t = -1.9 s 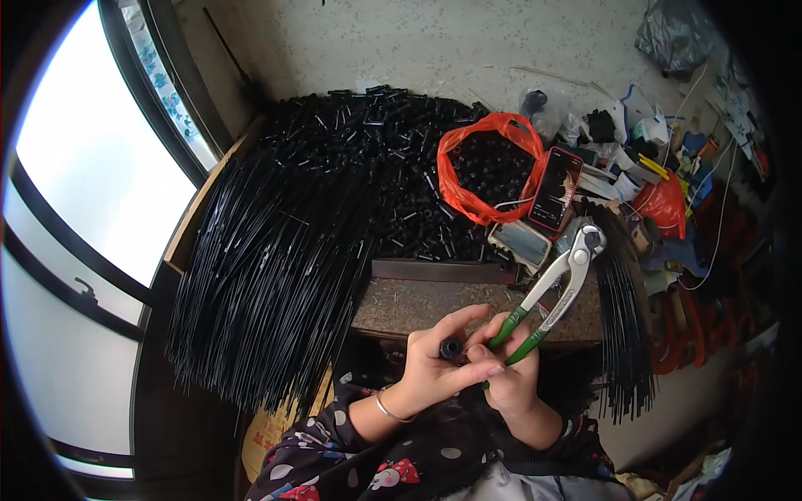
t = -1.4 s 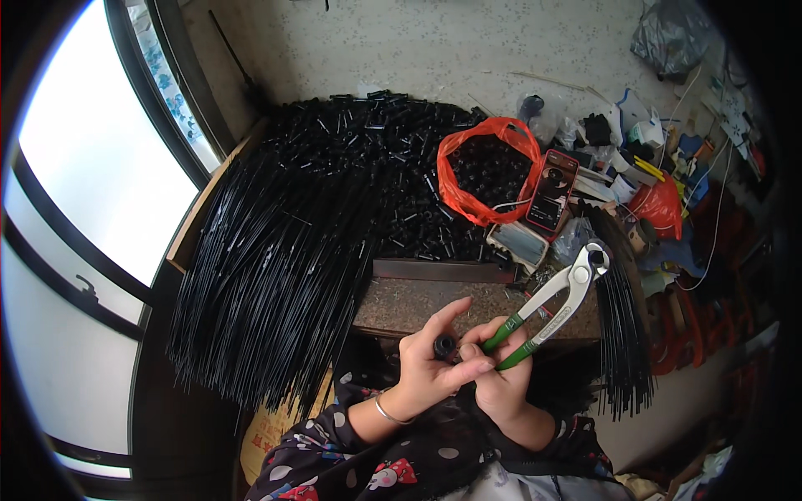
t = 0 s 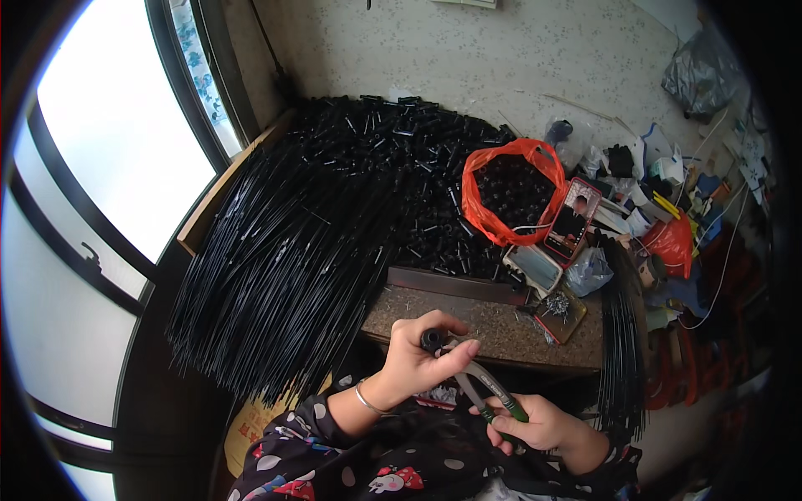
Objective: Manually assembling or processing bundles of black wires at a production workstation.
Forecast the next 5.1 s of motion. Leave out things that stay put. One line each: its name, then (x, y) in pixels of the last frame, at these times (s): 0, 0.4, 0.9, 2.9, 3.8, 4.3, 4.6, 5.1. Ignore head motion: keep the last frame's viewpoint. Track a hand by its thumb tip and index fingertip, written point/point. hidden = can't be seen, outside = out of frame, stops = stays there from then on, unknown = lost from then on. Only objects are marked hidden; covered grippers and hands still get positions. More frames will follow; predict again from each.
green-handled pincers: (484, 387) (481, 377) (497, 341) (532, 337) stops
bundle of black wire ribs: hidden hidden hidden (227, 244) (444, 177) (451, 220) (484, 209) (464, 231)
single black wire rib: hidden hidden hidden hidden hidden hidden (285, 256) (294, 189)
left hand: (477, 348)/(467, 331) (479, 353)/(464, 324) (469, 346)/(467, 294) (247, 248)/(238, 251) (461, 185)/(458, 193) (446, 228)/(466, 239) (304, 275)/(301, 278) (287, 228)/(294, 249)
right hand: (493, 422)/(477, 407) (481, 409)/(483, 372) (499, 375)/(499, 354) (574, 337)/(580, 328) (527, 352)/(523, 340) (474, 346)/(467, 324) (505, 323)/(496, 312) (482, 336)/(476, 326)

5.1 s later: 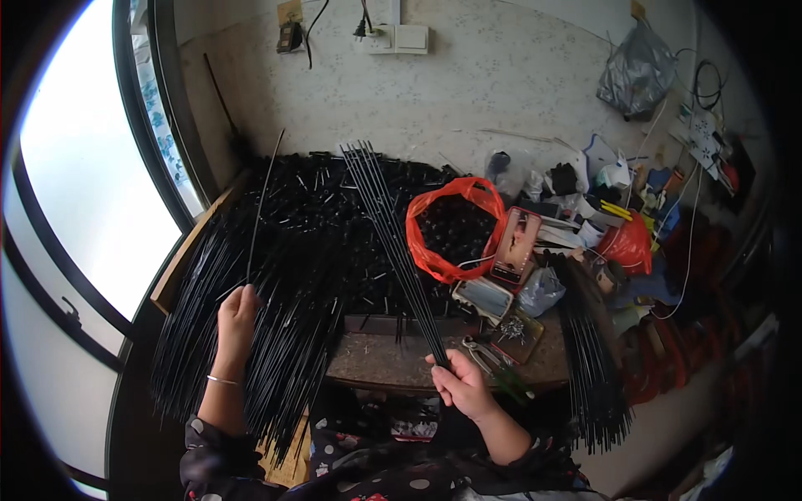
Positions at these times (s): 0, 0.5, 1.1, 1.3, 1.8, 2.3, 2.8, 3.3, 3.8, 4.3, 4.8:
bundle of black wire ribs: (407, 276) (418, 284) (424, 361) (416, 358) (412, 354) (414, 350) (410, 349) (410, 354) (415, 341) (410, 353) (408, 346)
left hand: (250, 286)/(258, 305) (433, 298)/(439, 291) (423, 395)/(428, 378) (419, 390)/(404, 346) (415, 406)/(431, 396) (421, 410)/(437, 398) (420, 404)/(436, 390) (420, 401)/(436, 385) (422, 407)/(439, 395) (423, 400)/(441, 383) (421, 398)/(432, 380)
right hand: (436, 369)/(429, 360) (431, 407)/(428, 386) (453, 281)/(440, 281) (502, 325)/(428, 352) (432, 308)/(418, 307) (435, 321)/(423, 332) (430, 367)/(402, 376) (422, 401)/(409, 380) (442, 359)/(419, 343) (442, 332)/(417, 312) (422, 388)/(406, 368)

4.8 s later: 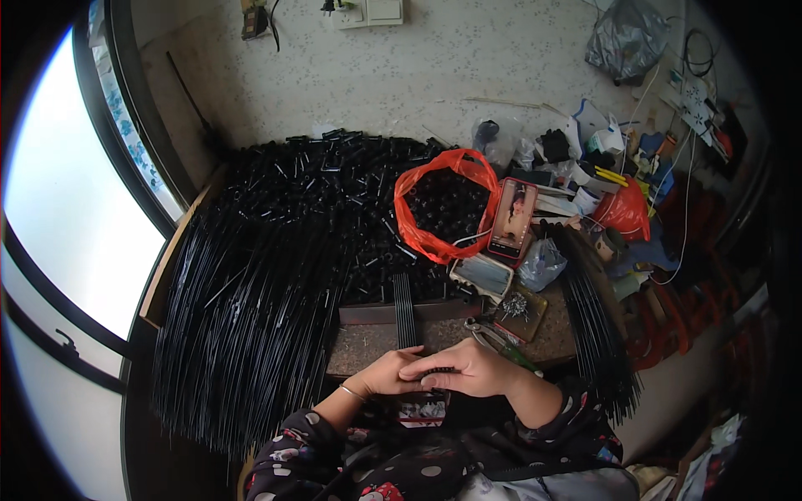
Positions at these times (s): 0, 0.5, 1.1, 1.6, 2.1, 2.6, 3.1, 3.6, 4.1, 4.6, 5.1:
thin silver tie wire: hidden (480, 267) (444, 339) (437, 347) (445, 354) (434, 357) (392, 457) (404, 420) stops
thin silver tie wire: hidden hidden hidden hidden hidden hidden hidden (483, 274) (416, 304) stops
left hand: (426, 388)/(435, 368) (432, 388)/(441, 374) (429, 351)/(435, 339) (439, 363)/(441, 347) (447, 373)/(450, 350) (446, 377)/(448, 360) (420, 385)/(424, 338) (414, 408)/(412, 361) (410, 401)/(416, 359) (409, 398)/(414, 358) (415, 407)/(416, 359)
right hand: (427, 385)/(408, 366) (479, 276)/(482, 273) (466, 338)/(454, 328) (462, 358)/(445, 345) (461, 359)/(452, 351) (443, 361)/(433, 348) (425, 454)/(406, 449) (487, 279)/(488, 278) (433, 305)/(425, 301) stops

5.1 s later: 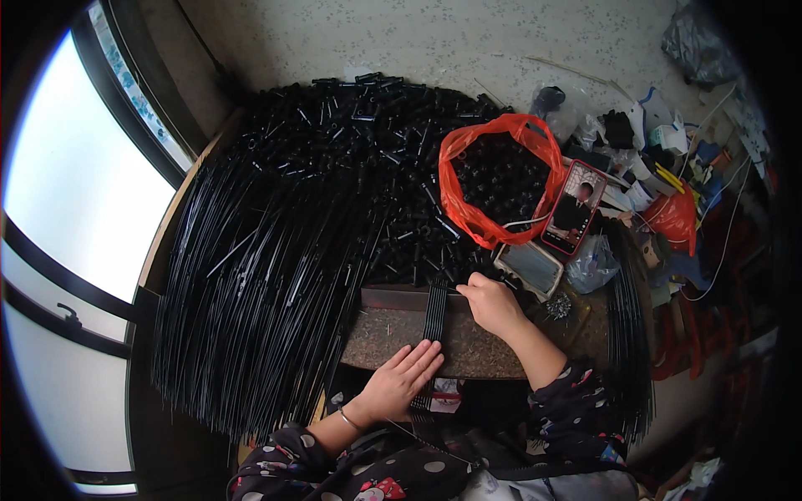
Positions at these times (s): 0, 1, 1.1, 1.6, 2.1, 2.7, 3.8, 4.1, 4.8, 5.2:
thin silver tie wire: (451, 291) (465, 289) (461, 291) (455, 292) (524, 269) hidden hidden hidden hidden hidden
thin silver tie wire: hidden hidden hidden hidden hidden (450, 292) (469, 292) (459, 295) (450, 289) (448, 290)
left hand: (432, 406)/(442, 355) (424, 396)/(442, 354) (422, 395)/(442, 354) (422, 399)/(442, 356) (425, 389)/(442, 354) (432, 410)/(443, 364) (427, 414)/(442, 365) (424, 411)/(442, 365) (419, 406)/(441, 365) (426, 411)/(441, 363)
right hand: (469, 294)/(460, 290) (488, 294)/(481, 288) (488, 296)/(479, 292) (474, 294)/(466, 291) (527, 269)/(532, 266) (479, 294)/(469, 286) (491, 295)/(489, 294) (485, 295)/(475, 293) (474, 288)/(466, 287) (469, 288)/(462, 288)

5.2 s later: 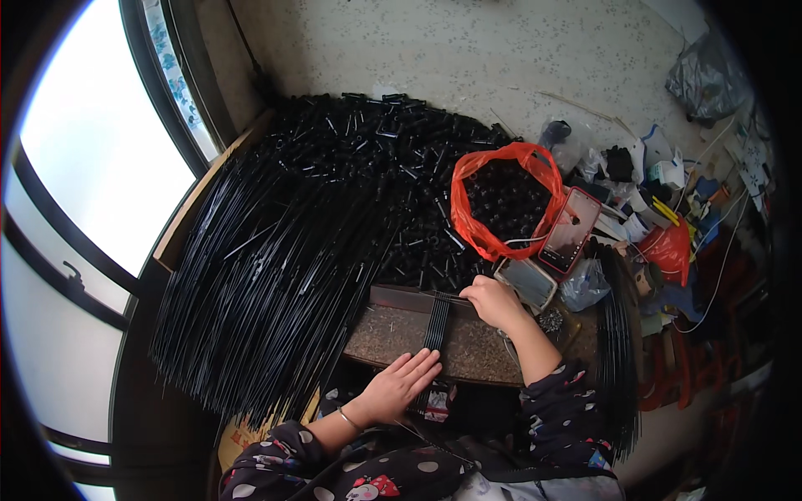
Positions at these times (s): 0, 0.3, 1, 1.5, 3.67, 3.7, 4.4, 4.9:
bundle of black wire ribs: (432, 348) (432, 348) (431, 346) (475, 437) (460, 396) (460, 398) (448, 425) (441, 430)
thin silver tie wire: (450, 297) (453, 299) hidden hidden (488, 357) (490, 360) (470, 370) (455, 377)
long black plastic sleeve: hidden hidden hidden hidden (419, 164) (418, 167) (393, 245) (414, 340)
left hand: (419, 409)/(438, 363) (421, 412)/(440, 364) (429, 421)/(436, 364) (439, 419)/(463, 389) (430, 173)/(424, 167) (428, 176)/(423, 168) (394, 256)/(392, 249) (440, 339)/(438, 345)
right hand: (470, 297)/(463, 296) (476, 298)/(469, 297) (446, 401)/(427, 342) outside (476, 357)/(467, 354) (475, 358)/(466, 355) (468, 378)/(460, 375) (458, 382)/(453, 379)

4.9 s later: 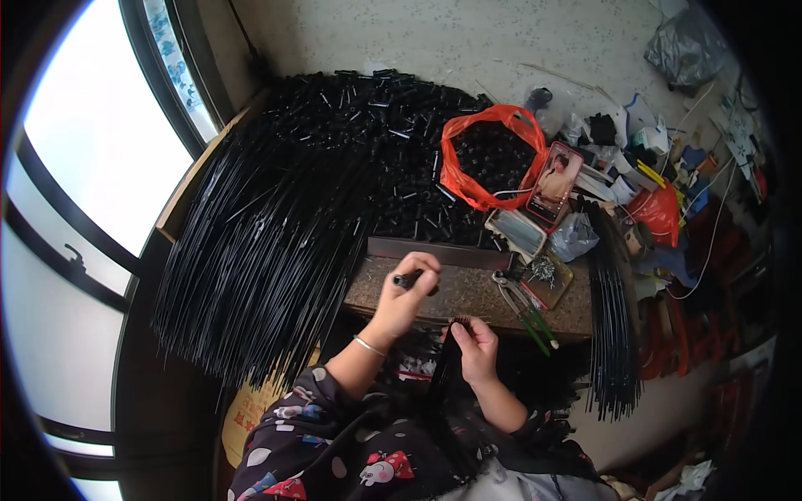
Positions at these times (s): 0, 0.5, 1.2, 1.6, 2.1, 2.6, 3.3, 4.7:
bundle of black wire ribs: (442, 376) (443, 377) (443, 392) (443, 391) (440, 391) stops
thin silver tie wire: (452, 321) (433, 323) (443, 324) (442, 325) (440, 326) (443, 323) (430, 327) hidden
long black plastic sleeve: (411, 279) (395, 273) (400, 315) (400, 323) (407, 334) (410, 330) (397, 324) (433, 293)
left hand: (435, 276)/(434, 284) (427, 277)/(423, 278) (427, 326)/(433, 313) (431, 328)/(435, 312) (437, 335)/(437, 312) (442, 331)/(439, 315) (427, 332)/(429, 320) (436, 305)/(442, 294)
right hand: (457, 325)/(451, 323) (450, 328)/(445, 325) (449, 329)/(456, 323) (448, 328)/(454, 321) (447, 329)/(454, 323) (449, 330)/(457, 325) (438, 334)/(431, 330) (439, 337)/(436, 338)

